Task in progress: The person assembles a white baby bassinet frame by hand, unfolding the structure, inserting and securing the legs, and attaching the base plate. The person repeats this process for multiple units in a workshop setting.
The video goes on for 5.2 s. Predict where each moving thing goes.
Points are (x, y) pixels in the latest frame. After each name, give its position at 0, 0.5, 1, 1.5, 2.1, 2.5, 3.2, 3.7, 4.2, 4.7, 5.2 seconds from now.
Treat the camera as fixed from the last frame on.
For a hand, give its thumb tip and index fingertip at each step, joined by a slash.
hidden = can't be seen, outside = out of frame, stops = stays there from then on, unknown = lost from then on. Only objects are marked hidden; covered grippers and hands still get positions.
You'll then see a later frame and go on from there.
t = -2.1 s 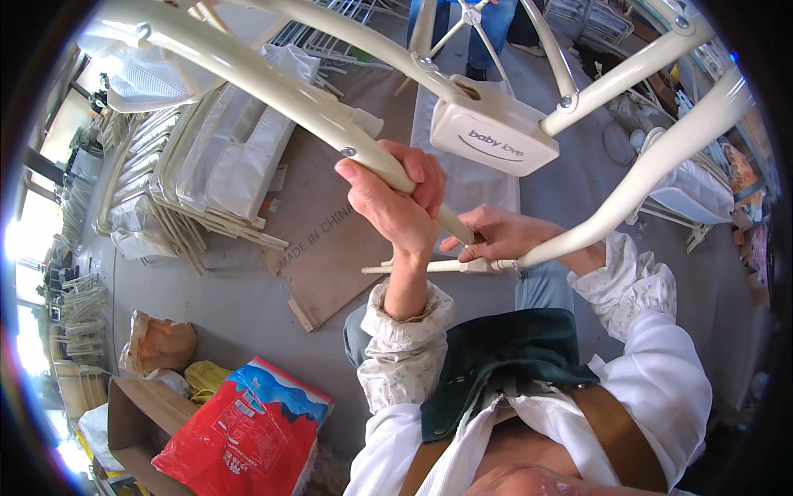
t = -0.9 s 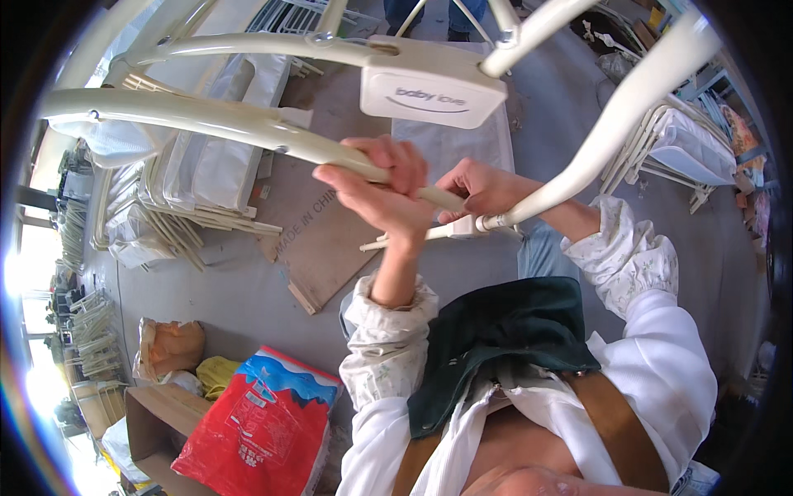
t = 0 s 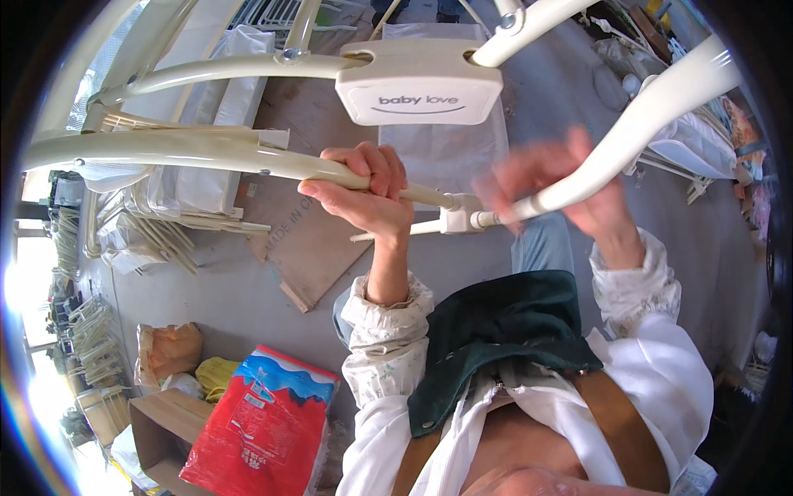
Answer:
white tubular baby bassinet frame: (409, 81) (475, 62) (363, 24) outside outside outside outside (403, 10) (409, 78) (413, 87) (421, 64)
left hand: (291, 193)/(358, 172) (309, 190)/(381, 172) (333, 214)/(386, 185) (69, 238)/(82, 206) (83, 125)/(84, 87) (82, 155)/(81, 104) (78, 165)/(86, 170) (149, 193)/(146, 178) (65, 177)/(111, 164) (85, 217)/(101, 199) (92, 191)/(95, 189)
right hand: (561, 133)/(507, 167) (630, 169)/(604, 228) (619, 183)/(594, 242) (691, 167)/(679, 152) (767, 215)/(755, 198) unknown

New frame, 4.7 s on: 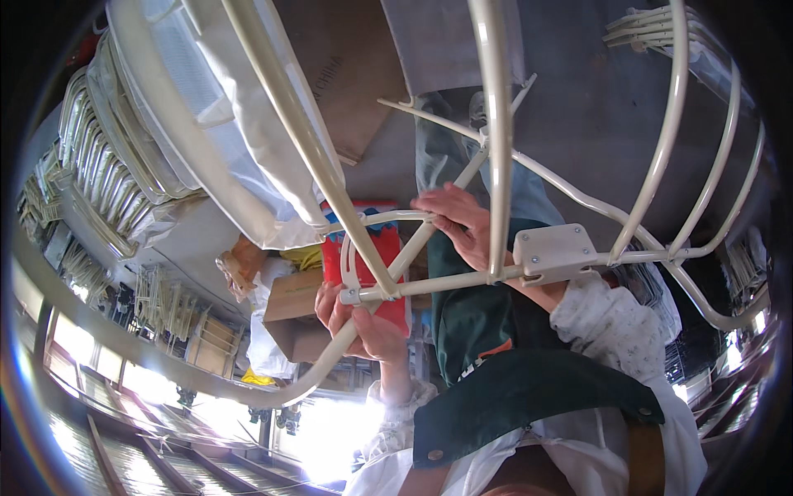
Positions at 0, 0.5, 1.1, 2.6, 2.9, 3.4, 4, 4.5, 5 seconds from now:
white tubular baby bassinet frame: (483, 124) (501, 151) (521, 156) (541, 142) (549, 156) (584, 156) (620, 117) (557, 115) (508, 123)
left hand: (358, 311)/(345, 295) (387, 310)/(358, 302) (366, 300)/(337, 288) (569, 287)/(559, 251) (548, 283)/(549, 293) (537, 291)/(538, 301) (543, 260)/(561, 240) (522, 278)/(515, 254) (547, 273)/(518, 225)
right hand: (440, 220)/(424, 206) (417, 281)/(392, 262) (524, 297)/(500, 243) (576, 257)/(548, 225) (560, 283)/(551, 219) (625, 279)/(650, 228) (614, 293)/(616, 232) (647, 285)/(654, 251) (613, 278)/(612, 252)

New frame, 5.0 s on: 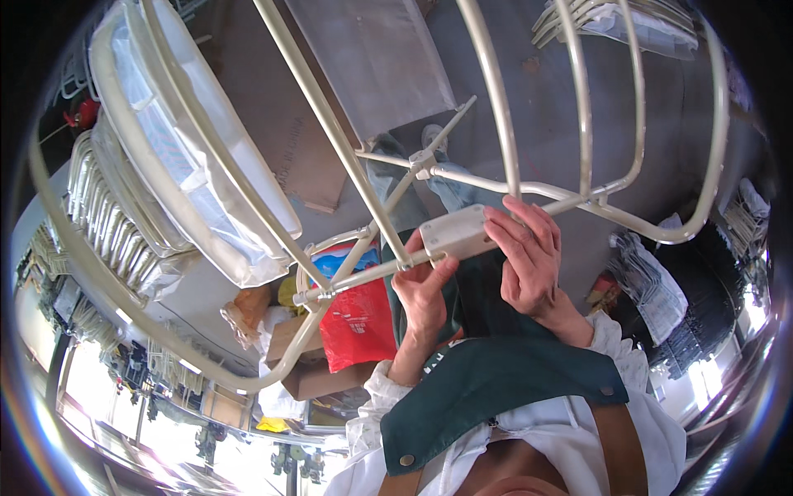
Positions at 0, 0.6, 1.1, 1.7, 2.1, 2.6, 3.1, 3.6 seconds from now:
white tubular baby bassinet frame: (378, 149) (401, 147) (402, 150) (387, 146) (367, 121) (322, 68) (338, 106) (349, 147)
left hand: (452, 261)/(425, 228) (456, 282)/(428, 240) (449, 285)/(423, 244) (448, 265)/(413, 231) (398, 239)/(407, 218) (403, 200)/(419, 199) (435, 236)/(415, 207) (442, 256)/(415, 221)
right hand: (510, 248)/(493, 223) (496, 285)/(477, 267) (475, 276)/(478, 283) (491, 287)/(495, 296) (474, 272)/(453, 243) (435, 218)/(437, 213) (501, 223)/(501, 222) (478, 260)/(458, 247)

